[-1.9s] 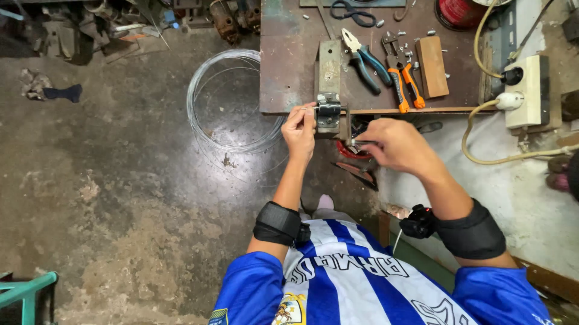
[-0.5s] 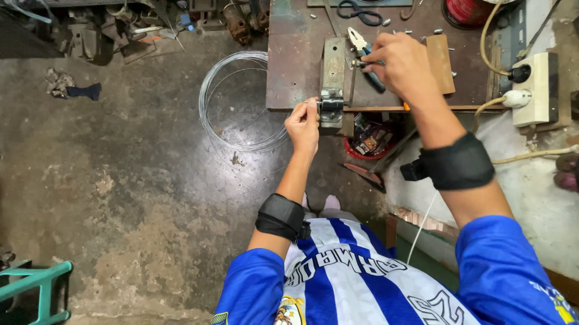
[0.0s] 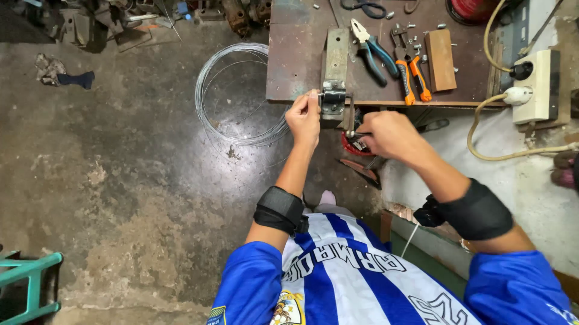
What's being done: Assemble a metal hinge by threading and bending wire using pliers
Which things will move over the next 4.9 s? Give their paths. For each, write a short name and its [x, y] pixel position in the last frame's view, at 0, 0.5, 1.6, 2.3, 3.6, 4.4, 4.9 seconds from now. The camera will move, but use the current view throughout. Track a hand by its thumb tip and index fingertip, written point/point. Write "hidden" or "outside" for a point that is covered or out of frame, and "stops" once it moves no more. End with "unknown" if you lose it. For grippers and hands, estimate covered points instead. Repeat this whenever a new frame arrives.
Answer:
metal hand crank of the wire winder: [351, 126] [353, 67] [352, 74] [352, 122] [365, 106] [356, 77] [357, 99]
left hand: [315, 94]/[319, 93] [313, 91]/[320, 96] [311, 93]/[318, 94] [317, 100]/[320, 91] [325, 100]/[317, 92] stops
right hand: [365, 140]/[364, 132] [366, 60]/[362, 59] [364, 67]/[362, 62] [360, 136]/[362, 132] [377, 112]/[378, 102] [366, 73]/[365, 69] [370, 102]/[360, 97]

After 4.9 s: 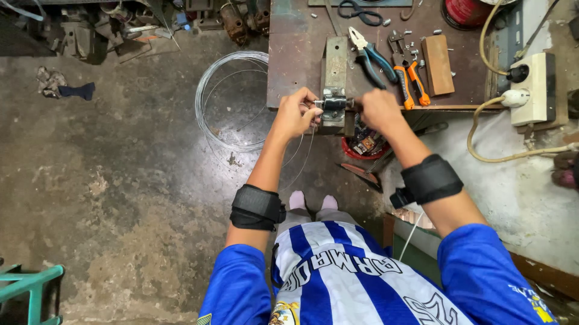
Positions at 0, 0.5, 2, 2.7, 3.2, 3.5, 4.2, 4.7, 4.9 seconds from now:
metal hand crank of the wire winder: [353, 106] [356, 116] [361, 99] [352, 106] [354, 114] [352, 74] [353, 122] [349, 87] [351, 114]
right hand: [366, 108]/[356, 103] [373, 127]/[371, 116] [381, 104]/[376, 96] [364, 113]/[367, 116] [373, 122]/[368, 114] [369, 69]/[368, 68] [371, 134]/[369, 127] [359, 82]/[363, 81] [361, 124]/[365, 125]

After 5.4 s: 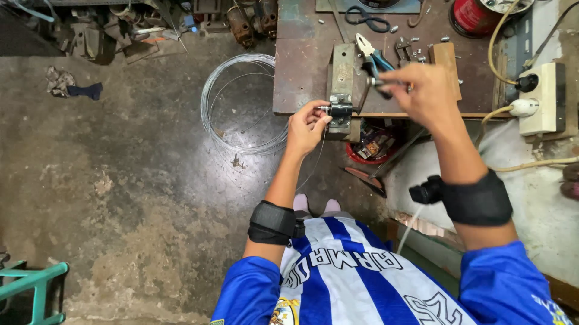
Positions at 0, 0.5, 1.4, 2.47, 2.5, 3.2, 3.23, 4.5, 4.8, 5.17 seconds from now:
metal hand crank of the wire winder: [367, 88] [359, 114] [362, 83] [357, 137] [357, 137] [365, 123] [364, 120] [355, 139] [364, 119] [359, 86]
right hand: [387, 86]/[383, 77] [369, 122]/[363, 114] [374, 79]/[374, 72] [368, 151]/[370, 144] [368, 151]/[370, 144] [378, 133]/[380, 121] [379, 129]/[382, 118] [366, 152]/[364, 145] [379, 127]/[378, 117] [368, 81]/[368, 74]

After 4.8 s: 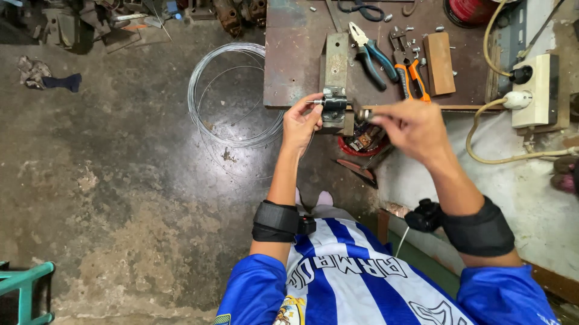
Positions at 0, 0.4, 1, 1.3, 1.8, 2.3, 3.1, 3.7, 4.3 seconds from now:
metal hand crank of the wire winder: [361, 113] [355, 76] [357, 129] [360, 74] [356, 106] [362, 105] [357, 124] [354, 132] [360, 110]
left hand: [321, 108]/[322, 95] [321, 107]/[323, 96] [322, 108]/[323, 95] [321, 109]/[321, 96] [321, 109]/[321, 96] [321, 110]/[321, 95] [317, 98]/[317, 105] [318, 97]/[318, 100] [326, 95]/[326, 97]
right hand: [377, 121]/[376, 110] [364, 71]/[364, 63] [370, 141]/[368, 133] [376, 69]/[377, 64] [365, 115]/[359, 111] [383, 111]/[383, 100] [372, 136]/[377, 125] [361, 145]/[360, 135] [350, 132]/[354, 105]

